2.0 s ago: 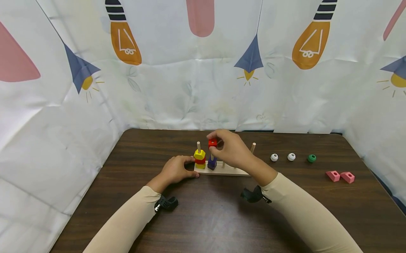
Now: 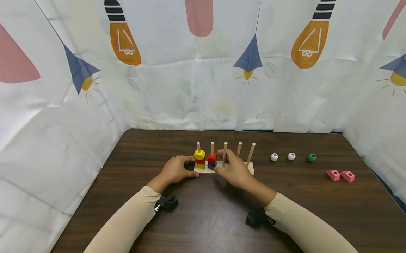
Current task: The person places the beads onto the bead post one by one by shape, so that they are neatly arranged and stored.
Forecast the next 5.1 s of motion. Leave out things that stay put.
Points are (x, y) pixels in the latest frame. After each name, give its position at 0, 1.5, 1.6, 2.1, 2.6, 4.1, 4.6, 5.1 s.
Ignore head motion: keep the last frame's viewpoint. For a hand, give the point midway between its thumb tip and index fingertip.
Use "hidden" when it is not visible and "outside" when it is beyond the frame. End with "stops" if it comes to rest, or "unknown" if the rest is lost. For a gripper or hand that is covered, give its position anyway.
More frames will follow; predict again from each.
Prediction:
white round bead: (274, 157) (274, 157) (273, 157) (274, 156) (274, 157) (257, 135) (247, 135) (237, 137)
right hand: (210, 161) (268, 154) (268, 154) (269, 156) (269, 157) (252, 136) (242, 136) (231, 138)

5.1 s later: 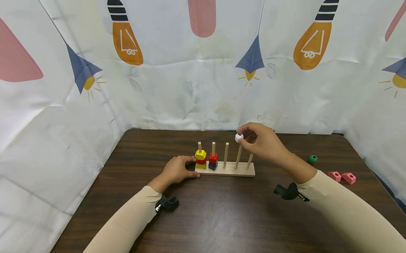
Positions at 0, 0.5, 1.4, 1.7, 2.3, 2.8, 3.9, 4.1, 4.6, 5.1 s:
white round bead: (239, 138) (230, 140) (226, 142) (226, 144) (226, 151) (226, 159) (225, 166) stops
right hand: (233, 139) (223, 141) (219, 144) (220, 146) (222, 148) (222, 154) (221, 159) (222, 159) (230, 166) (250, 173)

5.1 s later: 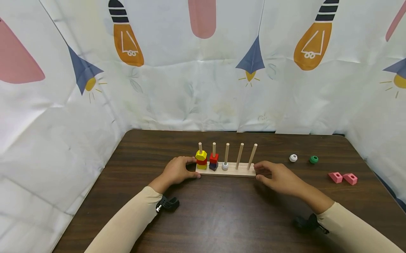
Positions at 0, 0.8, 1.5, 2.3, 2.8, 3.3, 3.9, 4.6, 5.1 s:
white round bead: (293, 158) (293, 158) (291, 158) (283, 148) (277, 140) (267, 139) (254, 139) (241, 140) (232, 140)
right hand: (250, 173) (288, 156) (287, 159) (279, 150) (272, 141) (261, 140) (247, 140) (234, 141) (225, 141)

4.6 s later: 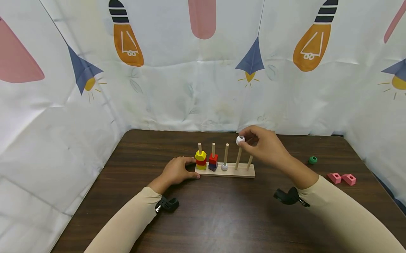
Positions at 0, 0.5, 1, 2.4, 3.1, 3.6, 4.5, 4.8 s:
white round bead: (240, 141) (231, 141) (227, 143) (226, 158) (226, 162) stops
right hand: (234, 141) (224, 142) (220, 144) (222, 153) (222, 157) (226, 160) (264, 166) (284, 159)

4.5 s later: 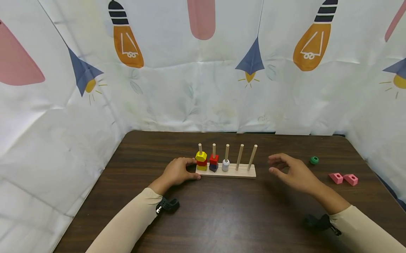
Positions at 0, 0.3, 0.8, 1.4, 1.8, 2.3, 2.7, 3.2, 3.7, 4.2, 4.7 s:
green round bead: (314, 161) (314, 161) (314, 161) (309, 160) (304, 158) (293, 152) (285, 147) (278, 142) (272, 139) (263, 140) (254, 140)
right hand: (265, 166) (285, 159) (302, 156) (305, 159) (300, 159) (287, 153) (280, 149) (273, 144) (266, 140) (256, 142) (248, 143)

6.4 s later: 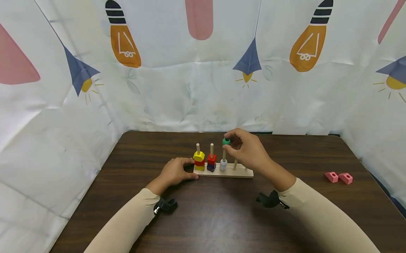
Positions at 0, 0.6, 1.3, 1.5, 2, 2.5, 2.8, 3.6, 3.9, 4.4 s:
green round bead: (226, 142) (225, 147) (224, 156) stops
right hand: (219, 144) (218, 149) (221, 151) (220, 153) (222, 157) (233, 168) (246, 173) (303, 167) (321, 171) (327, 176)

